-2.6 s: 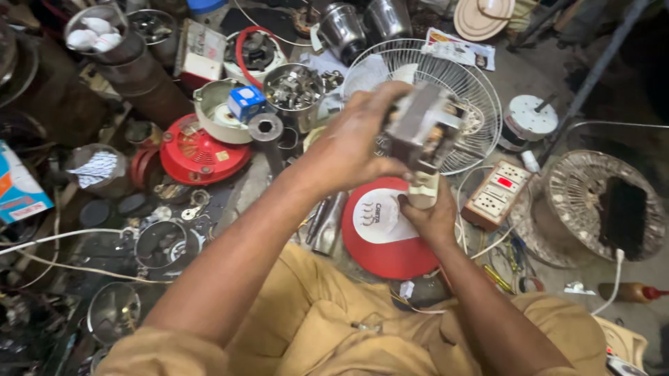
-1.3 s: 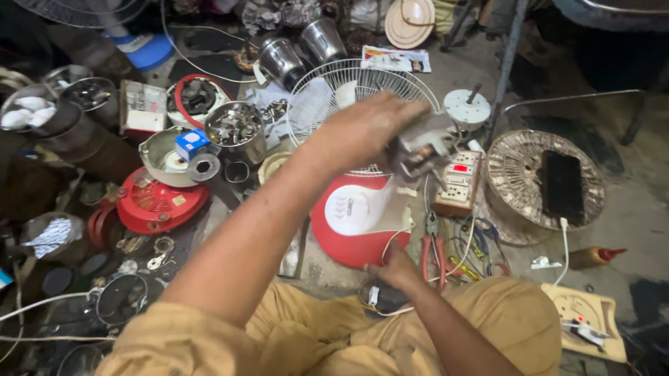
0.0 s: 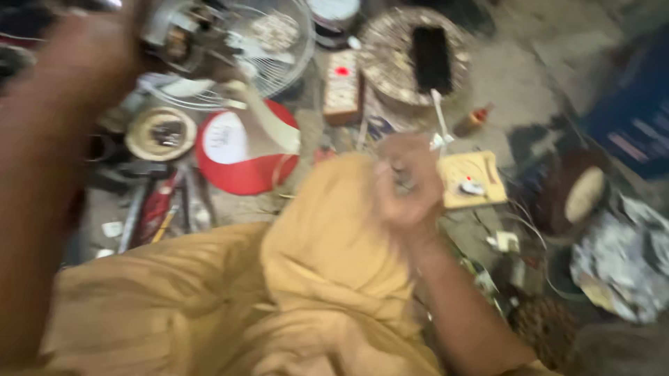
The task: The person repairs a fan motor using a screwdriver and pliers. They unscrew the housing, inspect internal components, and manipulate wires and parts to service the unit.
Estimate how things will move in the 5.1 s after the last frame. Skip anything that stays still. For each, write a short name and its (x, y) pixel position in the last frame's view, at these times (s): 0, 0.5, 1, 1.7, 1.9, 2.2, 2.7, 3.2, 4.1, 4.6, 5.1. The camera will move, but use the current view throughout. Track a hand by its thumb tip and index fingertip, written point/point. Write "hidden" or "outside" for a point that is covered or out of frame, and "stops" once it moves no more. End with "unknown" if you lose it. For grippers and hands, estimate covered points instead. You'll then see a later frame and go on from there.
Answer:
table fan with exposed motor and red-white base: (193, 47) (204, 52) (177, 67) (170, 30) (174, 32) (174, 35) (182, 39) stops
green-handled screwdriver with yellow shaft: hidden (431, 237) (386, 206) (257, 119) (259, 118) (247, 109) (254, 107) (250, 103) (239, 108) (251, 103) (249, 102)
left hand: (140, 56)/(145, 2) (167, 69)/(151, 16) (117, 26)/outside (175, 79)/outside (179, 79)/outside (179, 87)/outside (195, 87)/outside (205, 71)/outside (204, 59)/outside (206, 53)/outside (202, 50)/outside
right hand: (385, 166)/(386, 153) (438, 253)/(444, 239) (442, 192)/(449, 180) (270, 135)/(258, 104) (270, 135)/(259, 107) (273, 110)/(238, 99) (254, 119)/(243, 93) (258, 115)/(243, 90) (232, 102)/(213, 84) (248, 115)/(241, 87) (237, 113)/(234, 86)

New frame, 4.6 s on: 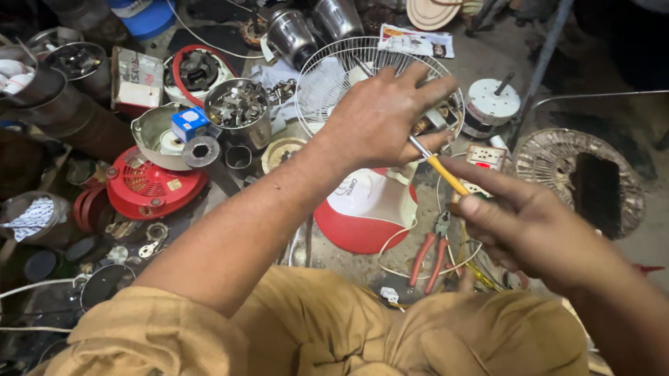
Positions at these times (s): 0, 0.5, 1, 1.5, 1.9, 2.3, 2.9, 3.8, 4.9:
table fan with exposed motor and red-white base: (431, 120) (435, 117) (433, 121) (435, 116) (430, 117) (425, 117) (425, 114) (429, 112) (413, 110)
green-handled screwdriver with yellow shaft: (464, 193) (467, 194) (474, 202) (474, 194) (481, 189) (472, 187) (470, 193) (464, 180) (439, 135)
left hand: (447, 138)/(453, 78) (446, 135)/(454, 78) (446, 138)/(451, 81) (445, 132)/(451, 78) (447, 135)/(452, 78) (441, 133)/(446, 76) (443, 129)/(448, 71) (445, 128)/(448, 67) (414, 148)/(399, 58)
right hand: (464, 206)/(452, 172) (457, 203)/(449, 170) (491, 196)/(453, 182) (483, 190)/(463, 169) (489, 184)/(464, 167) (453, 205)/(454, 160) (481, 178)/(442, 162) (463, 187)/(451, 184) (419, 124)/(430, 116)

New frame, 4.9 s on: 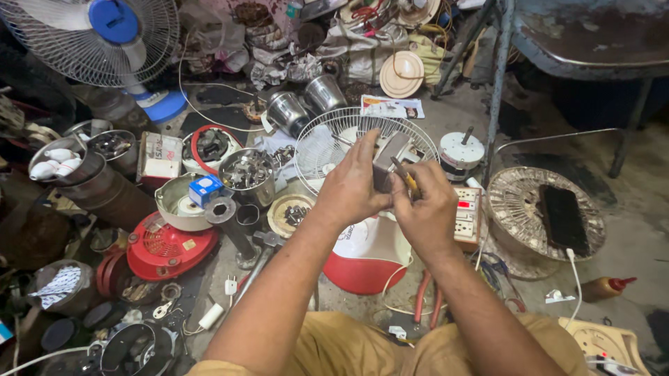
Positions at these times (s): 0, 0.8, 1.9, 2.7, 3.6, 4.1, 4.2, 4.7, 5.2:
table fan with exposed motor and red-white base: (389, 167) (393, 166) (398, 167) (399, 166) (399, 163) stops
green-handled screwdriver with yellow shaft: (412, 185) (415, 189) (446, 225) (451, 218) (455, 214) (455, 215) (455, 211) (456, 217) (457, 217)
left hand: (395, 197)/(373, 129) (390, 193)/(376, 128) (399, 193)/(408, 134) (403, 189)/(405, 134) (409, 179)/(404, 130) stops
right hand: (395, 178)/(403, 171) (396, 179)/(403, 176) (453, 242)/(453, 220) (472, 225)/(455, 221) (484, 233)/(498, 215) (493, 228)/(503, 218) (497, 229)/(504, 221) (487, 233)/(509, 221) (486, 233)/(505, 222)

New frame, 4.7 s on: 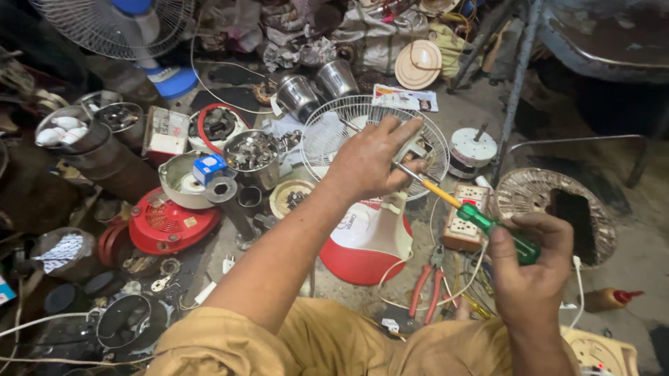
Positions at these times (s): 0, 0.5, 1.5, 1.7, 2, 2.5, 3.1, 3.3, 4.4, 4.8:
right hand: (496, 228)/(520, 218) (494, 228)/(515, 218) (513, 222)/(518, 211) (500, 228)/(524, 216) (516, 218)/(510, 214) (514, 223)/(517, 212) (502, 223)/(519, 212) (514, 220)/(513, 213) (516, 217)/(521, 207) (510, 216)/(531, 206)

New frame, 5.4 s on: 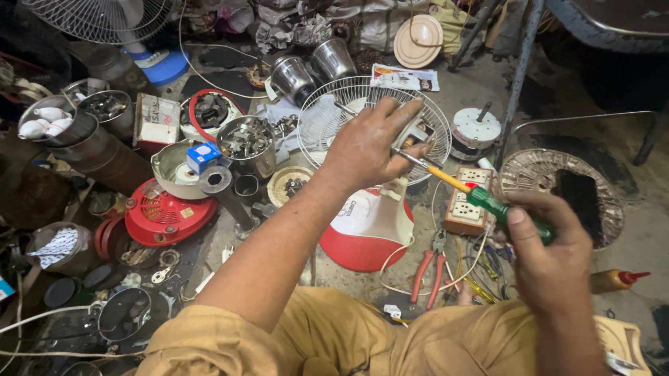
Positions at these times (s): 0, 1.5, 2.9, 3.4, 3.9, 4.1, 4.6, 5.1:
green-handled screwdriver with yellow shaft: (476, 195) (480, 198) (441, 162) (432, 165) (435, 161) (432, 162) (432, 160) (479, 232)
left hand: (426, 151)/(418, 98) (430, 153)/(425, 102) (412, 178)/(414, 95) (412, 176)/(414, 96) (412, 170)/(411, 92) (413, 169)/(412, 94) (413, 171)/(412, 92) (413, 177)/(414, 92)
right hand: (510, 212)/(507, 193) (485, 205)/(476, 180) (415, 158)/(429, 151) (411, 157)/(422, 147) (413, 154)/(425, 145) (413, 158)/(426, 148) (410, 153)/(430, 146) (465, 214)/(465, 218)

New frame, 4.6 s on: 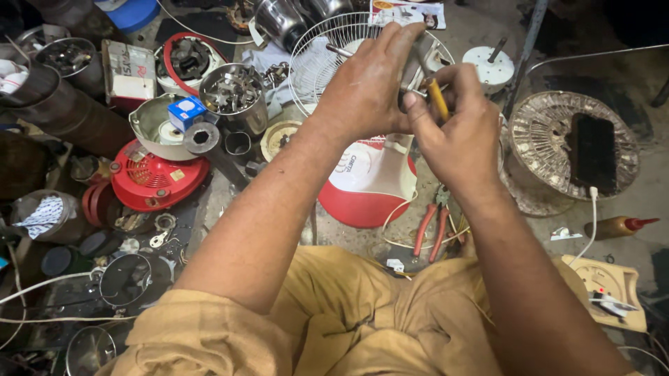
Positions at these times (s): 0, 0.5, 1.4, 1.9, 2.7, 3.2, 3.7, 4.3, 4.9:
table fan with exposed motor and red-white base: (418, 71) (418, 77) (387, 91) (389, 91) (396, 93) (391, 99) (413, 106) (405, 95) (400, 96)
green-handled screwdriver with yellow shaft: (440, 106) (484, 185) (461, 171) (477, 143) (475, 134) (456, 135) (479, 129) (480, 121) (481, 107)
left hand: (417, 119)/(418, 22) (417, 127)/(420, 21) (398, 36)/(390, 45) (407, 36)/(402, 47) (421, 36)/(411, 52) (424, 40)/(415, 55) (431, 70)/(432, 64) (432, 76)/(427, 51) (437, 80)/(426, 52)
right hand: (415, 98)/(438, 88) (469, 167)/(469, 171) (455, 177)/(463, 164) (480, 164)/(486, 134) (496, 128)/(463, 106) (463, 149)/(461, 111) (494, 133)/(471, 107) (491, 110)/(476, 116) (484, 128)/(484, 102)

